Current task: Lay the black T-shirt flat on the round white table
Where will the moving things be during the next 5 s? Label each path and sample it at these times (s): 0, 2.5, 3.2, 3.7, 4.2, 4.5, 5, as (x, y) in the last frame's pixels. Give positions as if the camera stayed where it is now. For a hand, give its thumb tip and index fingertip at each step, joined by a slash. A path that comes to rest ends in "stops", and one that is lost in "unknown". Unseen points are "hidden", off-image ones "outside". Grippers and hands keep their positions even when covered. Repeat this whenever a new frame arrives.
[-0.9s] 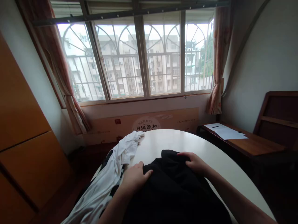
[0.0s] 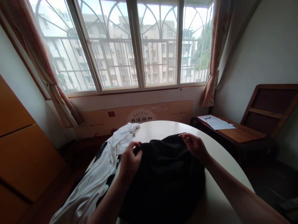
black T-shirt with pink lettering: (165, 177) (196, 175) (183, 180) (182, 180) (181, 181) (181, 181) (178, 179)
left hand: (141, 149)/(140, 147) (153, 159)/(156, 159) (145, 153)/(148, 149) (152, 162)/(152, 159) (152, 160)/(151, 156) (151, 161)/(150, 156) (150, 160)/(148, 149)

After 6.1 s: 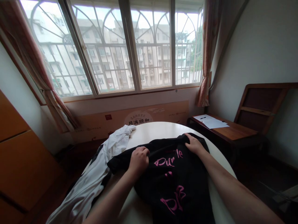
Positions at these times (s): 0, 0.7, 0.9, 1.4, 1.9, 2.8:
black T-shirt with pink lettering: (171, 177) (170, 169) (166, 167) (165, 155) (165, 156) (169, 175)
left hand: (146, 156)/(149, 155) (150, 138)/(153, 133) (145, 136)/(149, 132) (144, 122)/(146, 121) (146, 128)/(146, 124) outside
right hand: (187, 142)/(185, 134) (179, 123)/(178, 124) (175, 122)/(174, 124) (168, 122)/(168, 116) (169, 124)/(166, 120) outside

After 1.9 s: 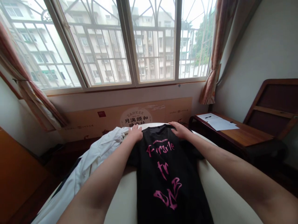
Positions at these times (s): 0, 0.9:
black T-shirt with pink lettering: (167, 174) outside

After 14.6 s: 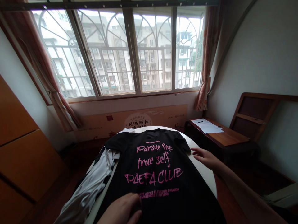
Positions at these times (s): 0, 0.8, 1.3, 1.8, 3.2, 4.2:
black T-shirt with pink lettering: (156, 176) (153, 169) (152, 169) (154, 169) (154, 171) (153, 183)
left hand: (142, 205)/(145, 204) (182, 182)/(182, 171) (183, 184)/(181, 169) (172, 170)/(168, 160) (171, 165)/(164, 156) outside
right hand: (193, 155)/(189, 149) (203, 142)/(203, 139) (188, 137)/(188, 138) (190, 133)/(194, 133) (176, 149)/(175, 144) unknown

